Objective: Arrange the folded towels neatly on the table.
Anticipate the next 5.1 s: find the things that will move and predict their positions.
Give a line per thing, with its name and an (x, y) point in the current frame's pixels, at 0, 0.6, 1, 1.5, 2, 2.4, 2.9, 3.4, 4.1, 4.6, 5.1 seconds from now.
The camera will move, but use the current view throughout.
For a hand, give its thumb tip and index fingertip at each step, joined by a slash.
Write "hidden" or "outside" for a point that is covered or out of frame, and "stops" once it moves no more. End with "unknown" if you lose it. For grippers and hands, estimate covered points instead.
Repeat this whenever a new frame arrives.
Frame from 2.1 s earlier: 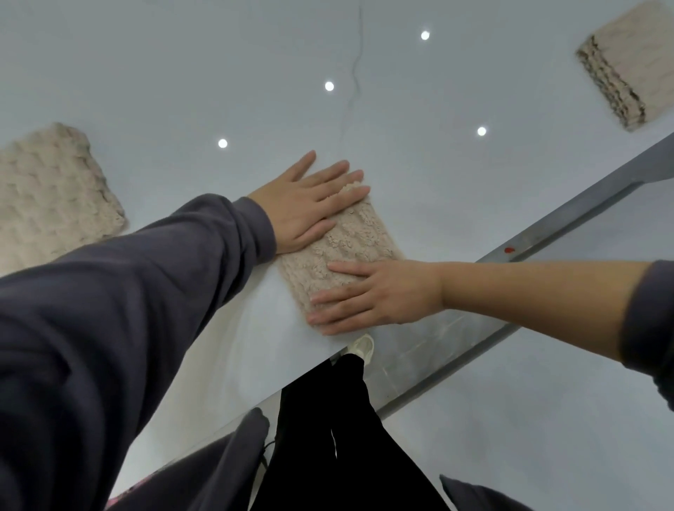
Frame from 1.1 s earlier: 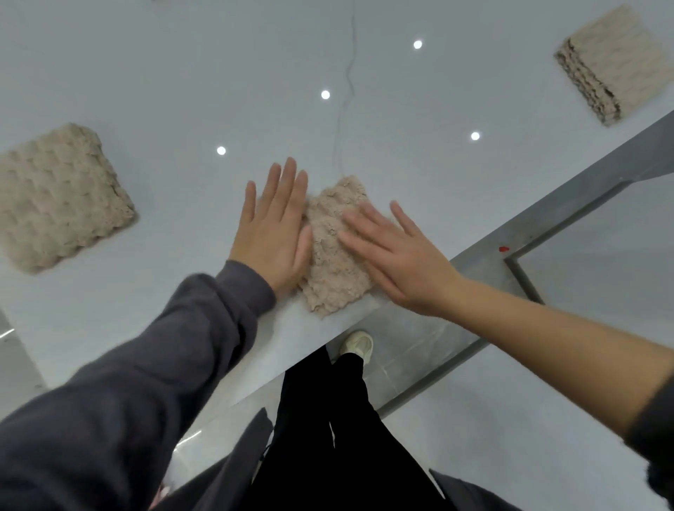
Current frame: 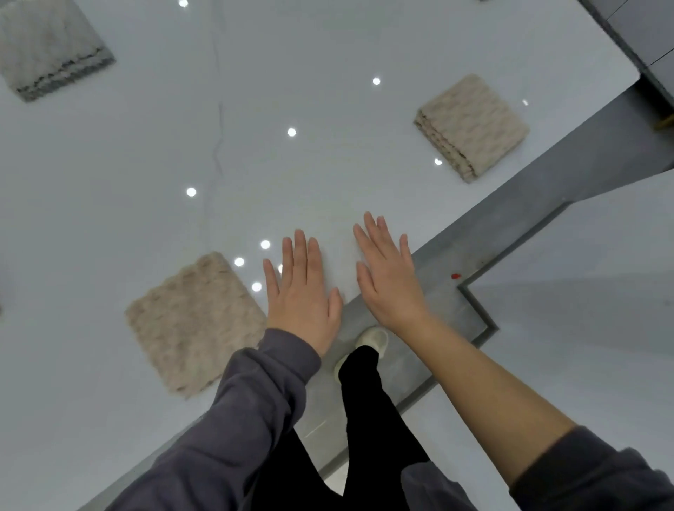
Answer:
left hand: (332, 285)/(308, 239) (459, 205)/(432, 167) (466, 148)/(451, 110) (479, 135)/(450, 113) (471, 139)/(442, 111) (470, 143)/(443, 115) (471, 102)/(444, 81) (475, 111)/(488, 90) (480, 122)/(460, 88) (468, 135)/(446, 104) (504, 97)/(473, 80)
right hand: (362, 260)/(360, 223) (479, 184)/(470, 151) (499, 120)/(491, 93) (494, 114)/(482, 103) (485, 113)/(470, 90) (484, 117)/(468, 94) (514, 122)/(527, 91) (487, 139)/(513, 121) (496, 123)/(496, 95) (492, 138)/(479, 111) (515, 82)/(491, 78)

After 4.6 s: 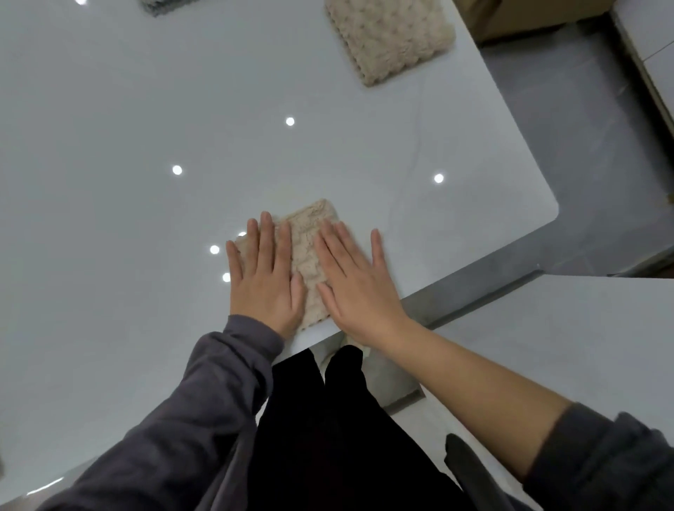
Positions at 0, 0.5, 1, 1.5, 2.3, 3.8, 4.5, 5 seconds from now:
folded beige towel: (390, 34) (390, 34) (390, 34) (390, 34) (390, 34) (402, 45) (410, 28) (409, 35)
left hand: (294, 270)/(279, 224) (334, 240)/(317, 200) (392, 178)/(365, 148) (456, 146)/(411, 133) (435, 45)/(382, 62) (418, 45)/(383, 74) (381, 28)/(340, 25) (382, 21)/(351, 14)
right hand: (322, 280)/(323, 237) (361, 218)/(349, 196) (405, 149)/(384, 139) (480, 90)/(450, 94) outside (401, 27)/(364, 42) (457, 12)/(468, 36) (446, 25)/(451, 57)

